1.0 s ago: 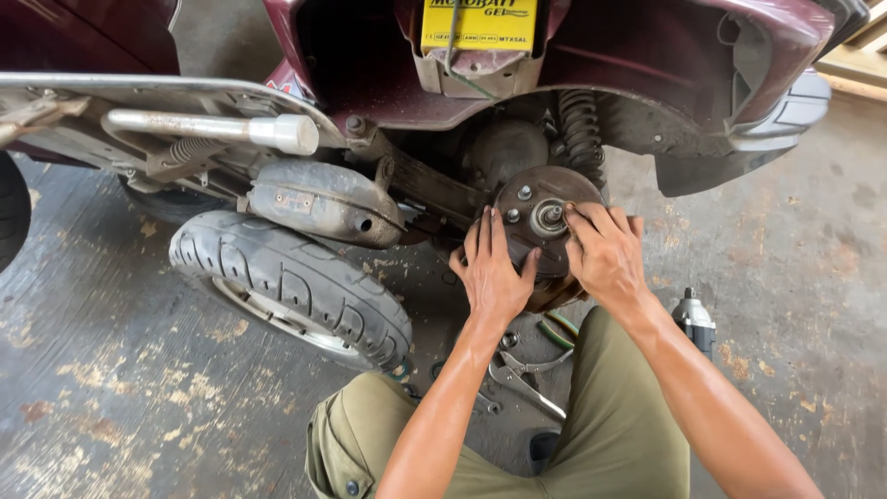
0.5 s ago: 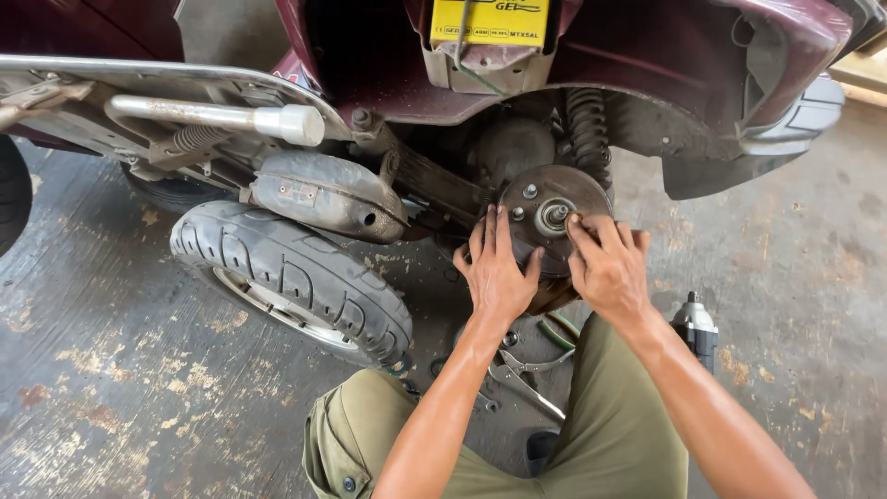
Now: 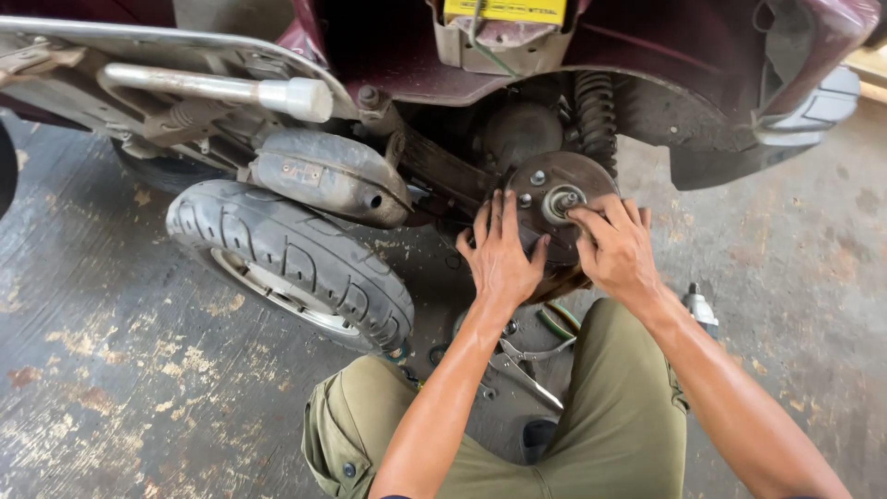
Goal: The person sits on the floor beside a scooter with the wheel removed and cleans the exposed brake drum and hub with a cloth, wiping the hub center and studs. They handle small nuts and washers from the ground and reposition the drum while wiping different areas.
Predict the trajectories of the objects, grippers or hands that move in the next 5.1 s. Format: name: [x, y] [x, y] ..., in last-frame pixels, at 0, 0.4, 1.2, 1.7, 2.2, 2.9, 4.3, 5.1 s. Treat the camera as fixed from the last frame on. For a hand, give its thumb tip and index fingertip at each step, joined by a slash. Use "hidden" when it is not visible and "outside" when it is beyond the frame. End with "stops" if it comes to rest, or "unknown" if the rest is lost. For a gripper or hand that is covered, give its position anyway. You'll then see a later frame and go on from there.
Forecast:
brown cloth rag: [559, 284] [559, 284] [559, 284] [559, 284] [594, 272] [541, 285] [555, 272] [562, 261]
left hand: [547, 241]/[508, 190] [545, 240]/[510, 193] [547, 240]/[513, 197] [547, 238]/[513, 197] [538, 240]/[510, 199] [577, 276]/[558, 256] [548, 264]/[537, 263] [544, 266]/[538, 267]
right hand: [582, 227]/[569, 213] [580, 236]/[562, 220] [576, 221]/[572, 214] [565, 283]/[561, 271] [625, 240]/[645, 218] [577, 231]/[588, 204] [583, 242]/[586, 235] [564, 261]/[586, 221]

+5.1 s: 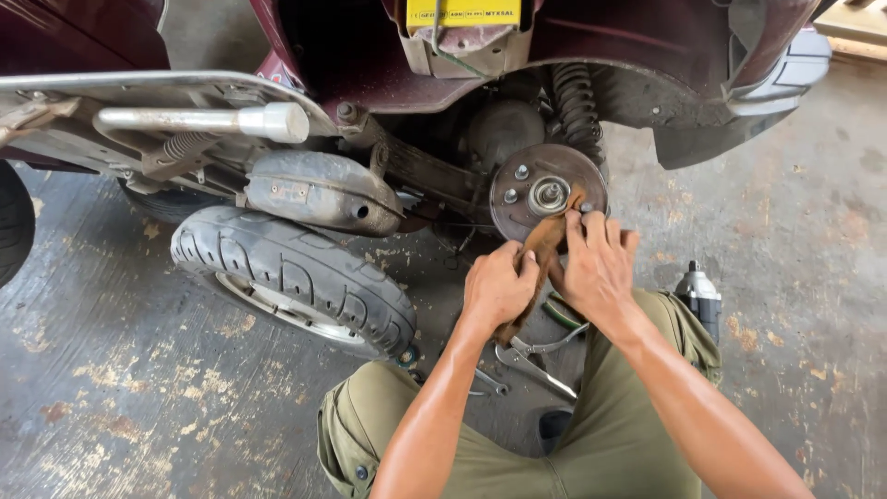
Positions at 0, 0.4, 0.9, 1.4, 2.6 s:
brown cloth rag: [542, 252] [489, 310] [533, 314] [516, 328] [505, 253]
left hand: [530, 259]/[527, 260] [491, 280]/[499, 278] [510, 279]/[513, 267] [457, 239]/[467, 228] [509, 199]/[529, 191]
right hand: [554, 252]/[571, 211] [537, 282]/[526, 267] [550, 248]/[552, 228] [557, 251]/[558, 229] [534, 295]/[532, 261]

